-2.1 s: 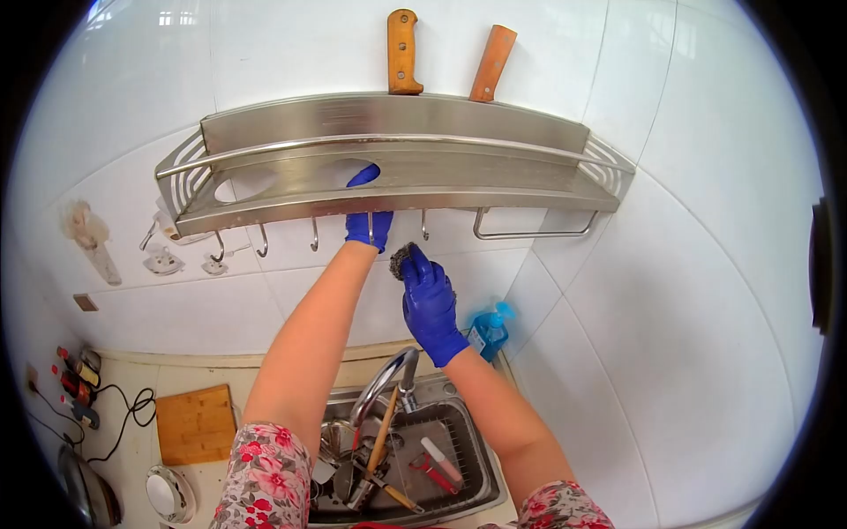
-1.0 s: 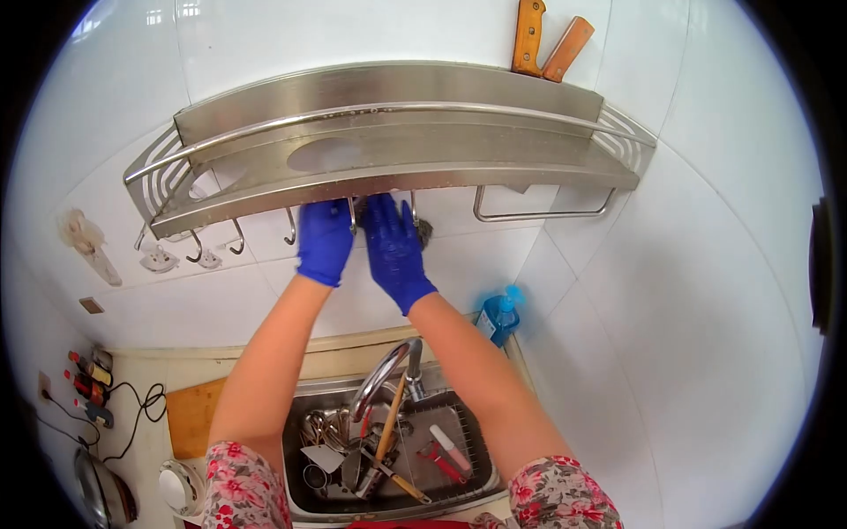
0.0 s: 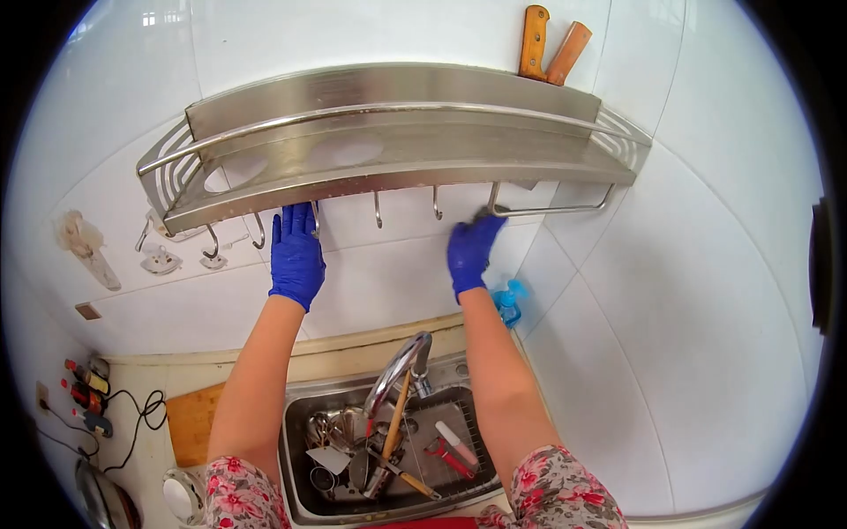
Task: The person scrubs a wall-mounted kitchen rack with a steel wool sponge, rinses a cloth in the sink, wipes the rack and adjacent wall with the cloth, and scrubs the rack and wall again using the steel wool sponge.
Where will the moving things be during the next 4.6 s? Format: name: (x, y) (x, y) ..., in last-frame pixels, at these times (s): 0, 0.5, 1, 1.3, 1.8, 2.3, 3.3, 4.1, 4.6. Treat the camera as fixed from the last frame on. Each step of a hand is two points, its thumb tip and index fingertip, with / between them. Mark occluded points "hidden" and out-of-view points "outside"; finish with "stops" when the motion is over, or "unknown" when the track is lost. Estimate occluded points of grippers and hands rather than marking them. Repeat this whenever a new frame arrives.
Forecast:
steel wool scrubber: (487, 216) (340, 210) (377, 204) (311, 210) (287, 261) (328, 342) (344, 445) (359, 449) (322, 458)
left hand: (311, 247)/(307, 199) (266, 265)/(251, 218) (270, 269)/(248, 221) (258, 275)/(241, 233) (264, 285)/(239, 239) (287, 336)/(293, 304) (345, 446)/(339, 428) (327, 444)/(327, 432) (266, 449)/(294, 440)
right hand: (458, 224)/(488, 209) (283, 222)/(273, 206) (320, 176)/(332, 156) (256, 223)/(246, 203) (309, 274)/(283, 258) (322, 327)/(321, 292) (362, 460)/(357, 441) (377, 445)/(368, 435) (376, 443)/(357, 436)

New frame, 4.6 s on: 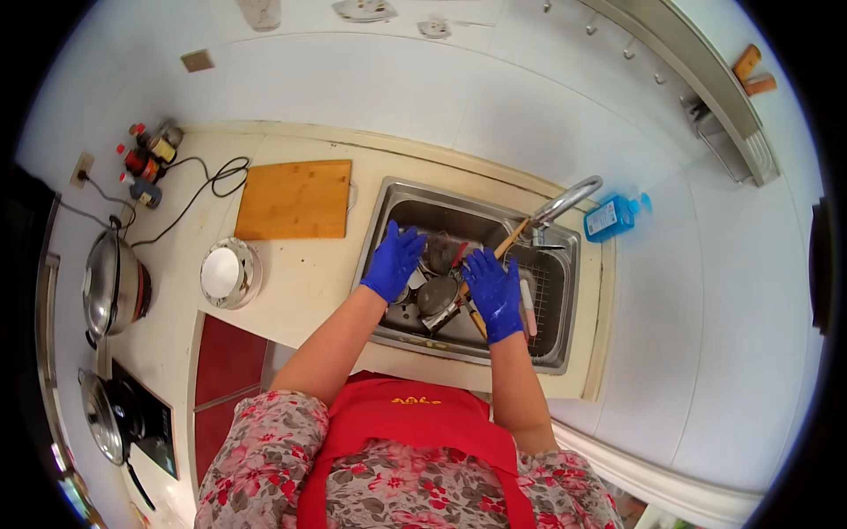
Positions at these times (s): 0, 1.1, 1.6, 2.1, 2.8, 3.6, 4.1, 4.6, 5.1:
pink cleaning cloth: hidden hidden outside outside outside hidden outside (262, 515) (399, 403)
left hand: (392, 223)/(416, 229) outside outside unknown
right hand: (508, 258)/(483, 247) (166, 506)/(168, 520) outside unknown

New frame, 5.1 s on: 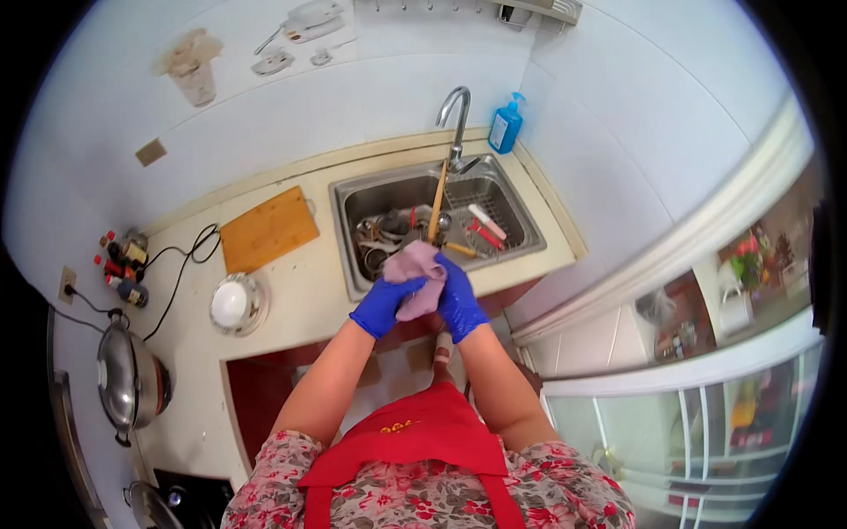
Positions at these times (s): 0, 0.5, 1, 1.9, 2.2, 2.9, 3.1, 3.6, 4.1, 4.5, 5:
pink cleaning cloth: (417, 275) (430, 168) (425, 169) (408, 191) (427, 179) (419, 171) (420, 166) (406, 184) (419, 188) stops
left hand: (417, 277)/(420, 267) (419, 155)/(424, 163) (417, 167)/(427, 166) (401, 188)/(409, 190) (435, 180)/(434, 182) (426, 172)/(425, 171) (428, 166)/(428, 162) (411, 182)/(418, 177) (417, 189)/(423, 185) (411, 180)/(420, 177) (416, 185)/(425, 185)
right hand: (439, 255)/(422, 252) (471, 160)/(472, 150) (421, 159)/(419, 149) (451, 166)/(447, 169) (524, 96)/(520, 100) (514, 96)/(514, 103) (531, 119)/(526, 117) (409, 196)/(406, 185) (415, 191)/(410, 185) (418, 196)/(412, 190) (414, 177)/(415, 189)

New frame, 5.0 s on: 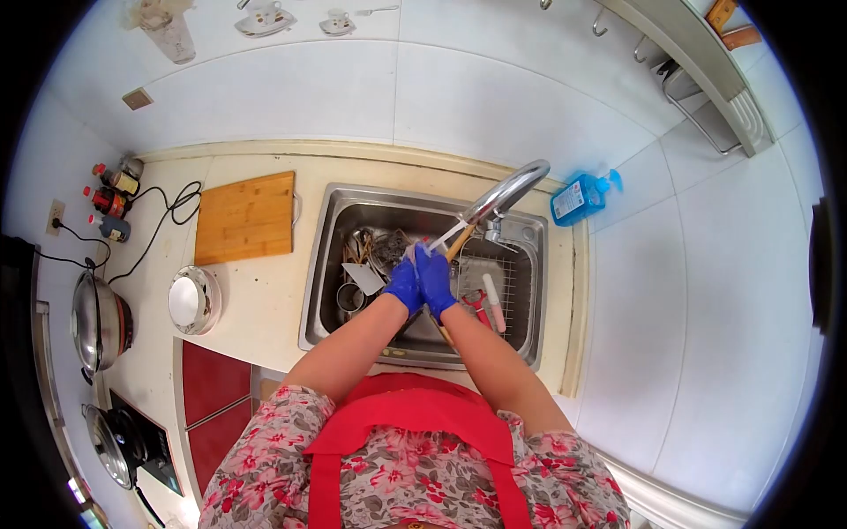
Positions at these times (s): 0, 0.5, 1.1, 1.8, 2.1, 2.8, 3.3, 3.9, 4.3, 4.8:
pink cleaning cloth: (413, 254) (428, 249) (407, 253) (423, 240) (420, 243) (433, 263) (421, 243) (384, 259) (440, 271) (417, 237)
left hand: (420, 249)/(434, 251) (421, 248)/(434, 247) (413, 240)/(423, 240) (417, 234)/(430, 231) (415, 235)/(425, 238) (431, 239)/(454, 247) (411, 228)/(430, 231) (437, 257)/(435, 233) (441, 261)/(438, 225) (410, 223)/(421, 235)
right hand: (418, 245)/(417, 254) (416, 249)/(413, 248) (408, 252)/(406, 242) (418, 239)/(412, 238) (419, 252)/(418, 237) (401, 250)/(397, 255) (406, 260)/(411, 244) (437, 234)/(424, 235) (441, 250)/(440, 247) (412, 230)/(410, 225)

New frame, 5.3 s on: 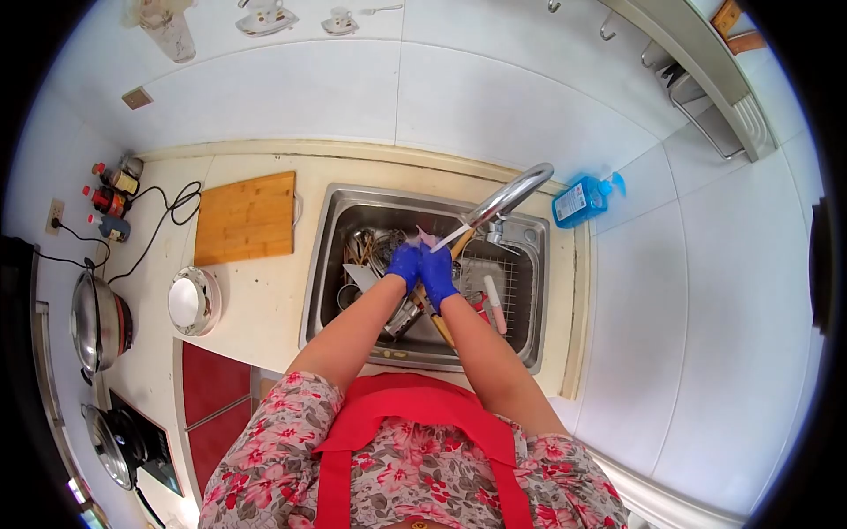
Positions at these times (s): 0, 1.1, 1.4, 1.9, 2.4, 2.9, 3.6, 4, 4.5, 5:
pink cleaning cloth: (425, 241) (408, 227) (427, 251) (425, 249) (423, 249) (429, 250) (424, 245) (424, 255) (423, 262) (422, 269)
left hand: (424, 250)/(427, 250) (419, 222)/(424, 220) (436, 242)/(441, 240) (410, 225)/(397, 221) (403, 235)/(409, 242) (431, 241)/(442, 248) (418, 246)/(430, 256) (427, 261)/(421, 260) (399, 245)/(391, 241) (412, 237)/(407, 229)
right hand: (420, 242)/(417, 237) (406, 255)/(405, 234) (448, 270)/(446, 244) (451, 248)/(442, 249) (433, 235)/(422, 231) (428, 243)/(429, 246) (419, 242)/(414, 241) (423, 235)/(421, 246) (427, 254)/(420, 251) (435, 257)/(433, 253)

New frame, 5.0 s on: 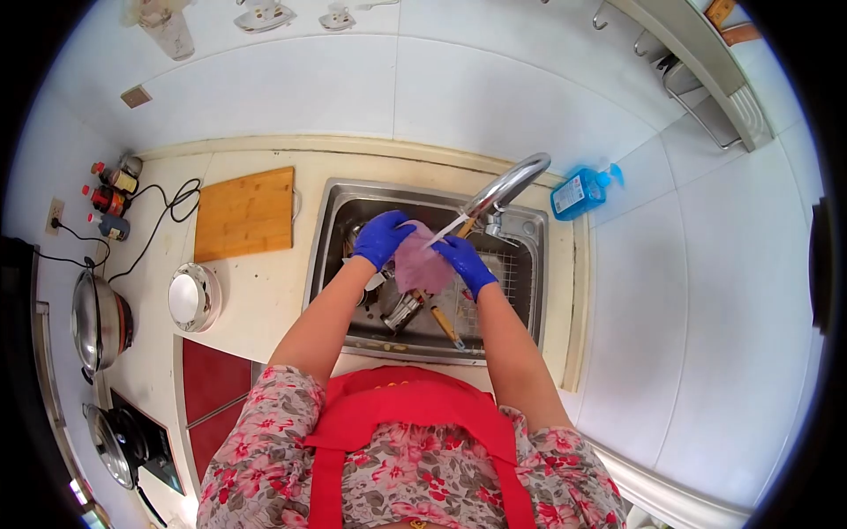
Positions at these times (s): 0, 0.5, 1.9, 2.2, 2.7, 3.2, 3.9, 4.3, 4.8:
pink cleaning cloth: (421, 261) (413, 246) (425, 250) (415, 230) (426, 262) (440, 247) (438, 249) (437, 248) hidden
left hand: (411, 228)/(406, 221) (413, 233)/(432, 237) (418, 226)/(434, 235) (420, 242)/(423, 246) (424, 243)/(436, 245) (443, 234)/(452, 233) (430, 245)/(441, 247) (432, 242)/(441, 249) (441, 247)/(441, 242)
right hand: (434, 248)/(432, 245) (402, 248)/(404, 249) (432, 240)/(426, 231) (419, 229)/(413, 221) (431, 230)/(421, 231) (494, 252)/(492, 248) (429, 252)/(434, 233) (434, 245)/(430, 243) (443, 233)/(440, 238)

